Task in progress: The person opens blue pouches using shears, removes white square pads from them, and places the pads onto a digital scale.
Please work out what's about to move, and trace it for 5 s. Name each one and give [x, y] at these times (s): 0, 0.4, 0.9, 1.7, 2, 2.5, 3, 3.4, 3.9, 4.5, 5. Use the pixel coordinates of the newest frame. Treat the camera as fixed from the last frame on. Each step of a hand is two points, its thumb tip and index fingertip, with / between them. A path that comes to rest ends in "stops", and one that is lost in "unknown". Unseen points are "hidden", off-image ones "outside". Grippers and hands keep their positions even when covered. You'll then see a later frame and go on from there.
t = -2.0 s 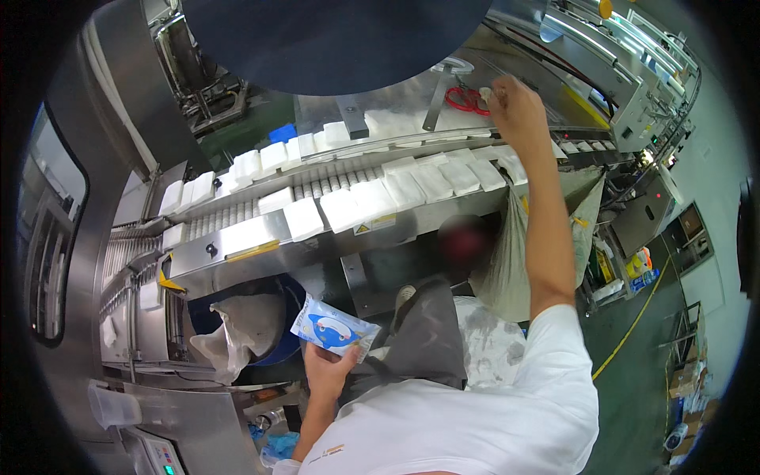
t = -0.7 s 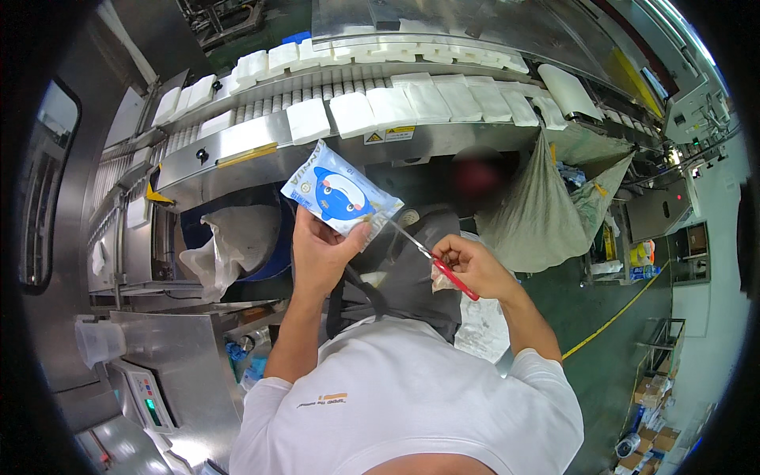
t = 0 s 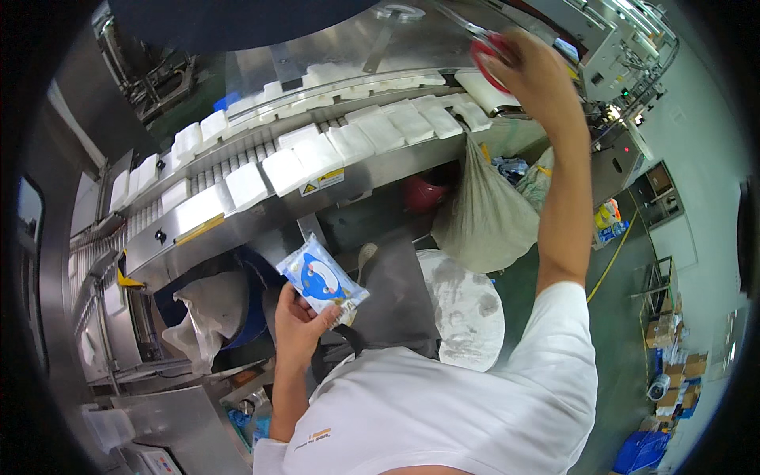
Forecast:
red-handled shears: [484, 53] [455, 49] [426, 45] stops
blue pouch: [322, 280] [321, 282] [330, 288] [264, 298] [283, 305] [291, 301] [280, 311] [273, 316] [285, 344] [292, 348] [246, 323]
white square pad: hidden hidden hidden hidden hidden hidden [274, 285] [290, 295] [288, 279] [293, 275] [275, 292]
left hand: [338, 307]/[314, 279] [330, 308]/[310, 282] [315, 297]/[314, 281] [215, 281]/[228, 278] [257, 283]/[260, 280] [283, 288]/[281, 289] [256, 298]/[259, 302] [259, 302]/[259, 304] [285, 302]/[276, 290] [291, 302]/[264, 283] [269, 306]/[255, 296]
right hand: [487, 58]/[503, 45] [405, 48]/[405, 36] [361, 294]/[348, 287] [346, 321]/[336, 318] [360, 320]/[342, 298] [303, 293]/[294, 283] [286, 280]/[284, 268] [298, 292]/[296, 282] [299, 275]/[296, 264] [306, 277]/[305, 257] [285, 302]/[270, 274]

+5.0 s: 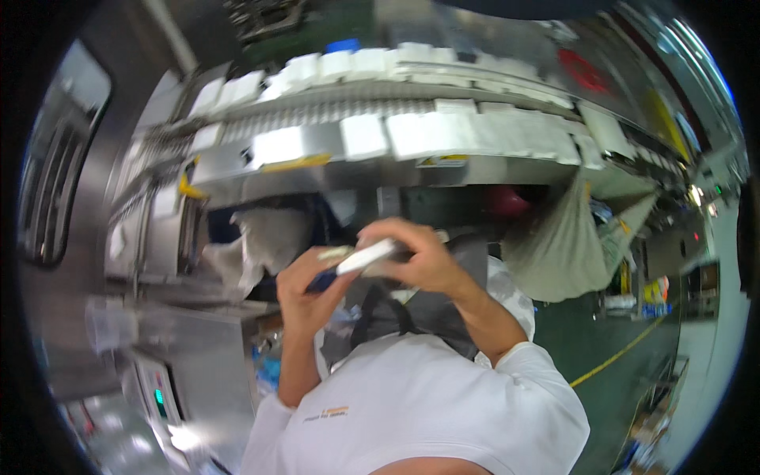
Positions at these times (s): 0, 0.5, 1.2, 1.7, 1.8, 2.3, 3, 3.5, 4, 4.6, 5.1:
blue pouch: [323, 280] [348, 304] [323, 301] [322, 306] [323, 310] [334, 321] [325, 313] [333, 303] [335, 304] [353, 311] [360, 309]
white square pad: [367, 256] [357, 232] [327, 237] [347, 233] [353, 236] [349, 252] [347, 253] [349, 261] [351, 260] [363, 264] [372, 259]
left hand: [355, 269]/[344, 255] [340, 256]/[331, 244] [312, 257]/[310, 249] [326, 259]/[315, 238] [330, 265]/[321, 242] [330, 271]/[321, 261] [337, 271]/[331, 257] [343, 277]/[344, 270] [344, 272]/[348, 268] [357, 276]/[359, 272] [361, 268]/[365, 263]
right hand: [372, 270]/[367, 237] [375, 239]/[374, 225] [340, 238]/[337, 222] [367, 243]/[362, 221] [374, 245]/[367, 221] [369, 260]/[363, 236] [361, 256]/[356, 232] [361, 258]/[356, 241] [365, 260]/[364, 246] [366, 261]/[371, 251] [379, 261]/[379, 252]

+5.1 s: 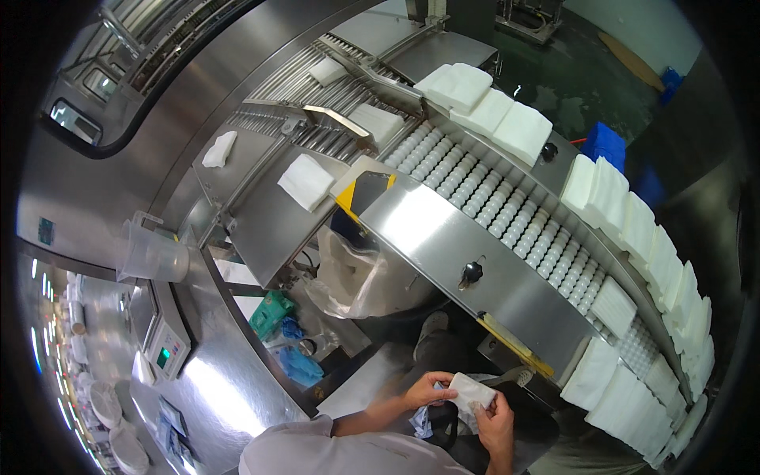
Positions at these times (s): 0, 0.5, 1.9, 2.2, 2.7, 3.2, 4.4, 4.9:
blue pouch: [422, 420] [424, 420] [419, 431] [403, 445] [404, 468] [390, 460] outside hidden
white square pad: [471, 394] [471, 392] [475, 420] [463, 435] [632, 347] [659, 230] hidden hidden
left hand: [456, 393]/[462, 385] [456, 393]/[462, 384] [456, 412]/[459, 405] [446, 430]/[454, 417] [446, 443]/[455, 427] [425, 432]/[431, 417] [179, 358]/[173, 359] [177, 391]/[165, 386]
right hand: [476, 406]/[482, 395] [476, 404]/[483, 392] [476, 435]/[485, 434] [472, 450]/[480, 438] [630, 375]/[634, 355] [646, 238]/[652, 234] outside [607, 467]/[614, 464]

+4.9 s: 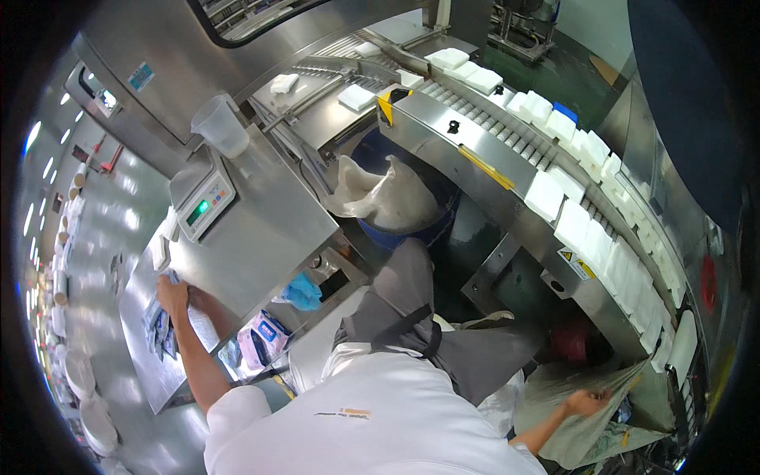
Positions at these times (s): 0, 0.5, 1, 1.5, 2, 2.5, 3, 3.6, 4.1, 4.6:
red-handled shears: [708, 283] [708, 283] [708, 283] [708, 283] [708, 283] [719, 298] [502, 376] [501, 373] [704, 274] [699, 257]
blue pouch: [170, 280] [196, 270] [395, 293] [459, 279] [447, 285] [453, 278] [492, 250] [487, 250] [478, 283] [491, 289]
left hand: [179, 283]/[166, 280] [202, 269]/[181, 268] [387, 319]/[394, 269] [439, 317]/[444, 284] [443, 317]/[444, 277] [450, 309]/[453, 268] [489, 286]/[487, 250] [483, 287]/[482, 250] [470, 310]/[474, 277] [469, 308]/[477, 291]
right hand: [603, 390]/[610, 388] [562, 330]/[568, 323] [421, 297]/[420, 276] [476, 302]/[480, 298] [706, 292]/[712, 290] [713, 302]/[722, 306] [493, 376]/[508, 358] [491, 378]/[505, 365] [705, 272]/[713, 271] [507, 345]/[520, 321]

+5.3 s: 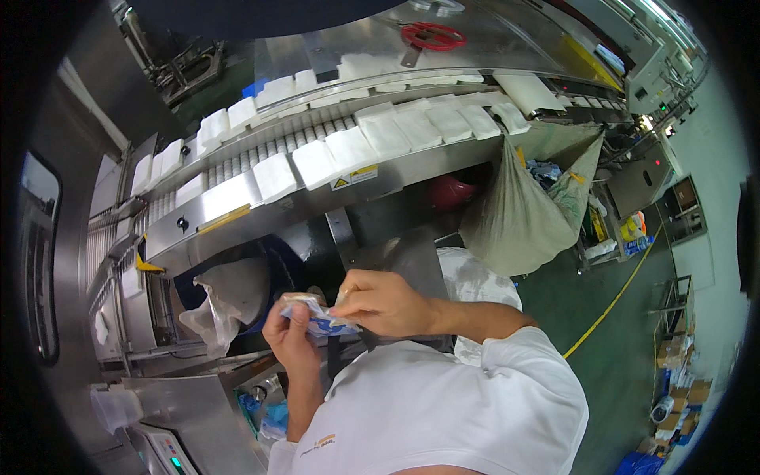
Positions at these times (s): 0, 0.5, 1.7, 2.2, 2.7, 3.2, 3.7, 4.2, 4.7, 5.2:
blue pouch: [318, 317] [307, 310] [338, 317] [332, 319] [340, 324] [336, 351] [327, 325] [342, 333] [327, 321] [328, 340]
white square pad: hidden hidden hidden [354, 308] [399, 249] [365, 282] [358, 302] [366, 295] [368, 293] [369, 302]
left hand: [303, 306]/[307, 302] [268, 285]/[278, 279] [312, 297]/[316, 295] [311, 295]/[316, 294] [329, 281]/[321, 262] [369, 320]/[348, 258] [364, 319]/[318, 254] [362, 310]/[353, 291] [359, 316]/[327, 277] [364, 325]/[346, 287]
right hand: [345, 320]/[340, 315] [366, 282]/[366, 270] [360, 302]/[352, 297] [355, 316]/[351, 297] [416, 245]/[412, 236] [399, 276]/[394, 260] [394, 302]/[383, 287] [390, 305]/[381, 272] [389, 293]/[380, 272] [386, 300]/[373, 281]

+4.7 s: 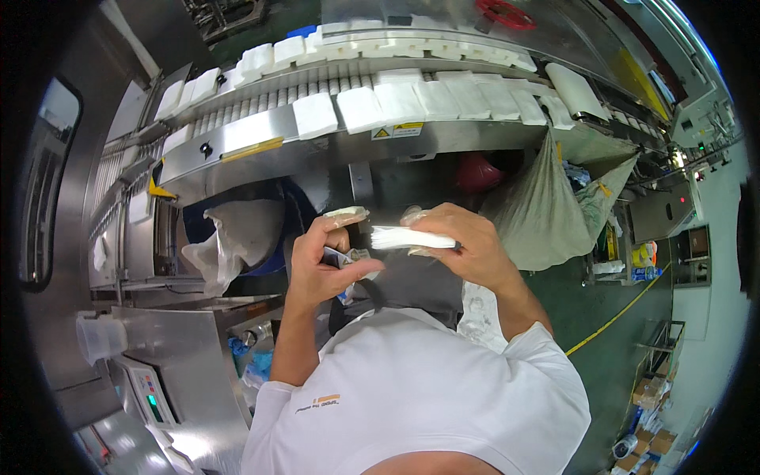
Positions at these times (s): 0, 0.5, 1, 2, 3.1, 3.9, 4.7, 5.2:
blue pouch: [347, 267] [343, 288] [331, 300] [304, 306] [306, 308] [312, 267] [583, 177] hidden
white square pad: [411, 239] [407, 250] [384, 250] [287, 26] [287, 33] [314, 32] hidden hidden
left hand: [381, 268]/[356, 221] [384, 279]/[373, 236] [357, 250]/[354, 249] [302, 261]/[304, 251] [314, 263]/[315, 253] [296, 218]/[293, 207] [285, 254]/[271, 238] [197, 431]/[203, 452]
right hand: [419, 249]/[416, 225] [414, 256]/[406, 234] [397, 255]/[388, 234] [292, 29]/[302, 29] [300, 29]/[306, 33] [328, 221]/[316, 191] [593, 174]/[594, 170] [522, 170]/[521, 171]

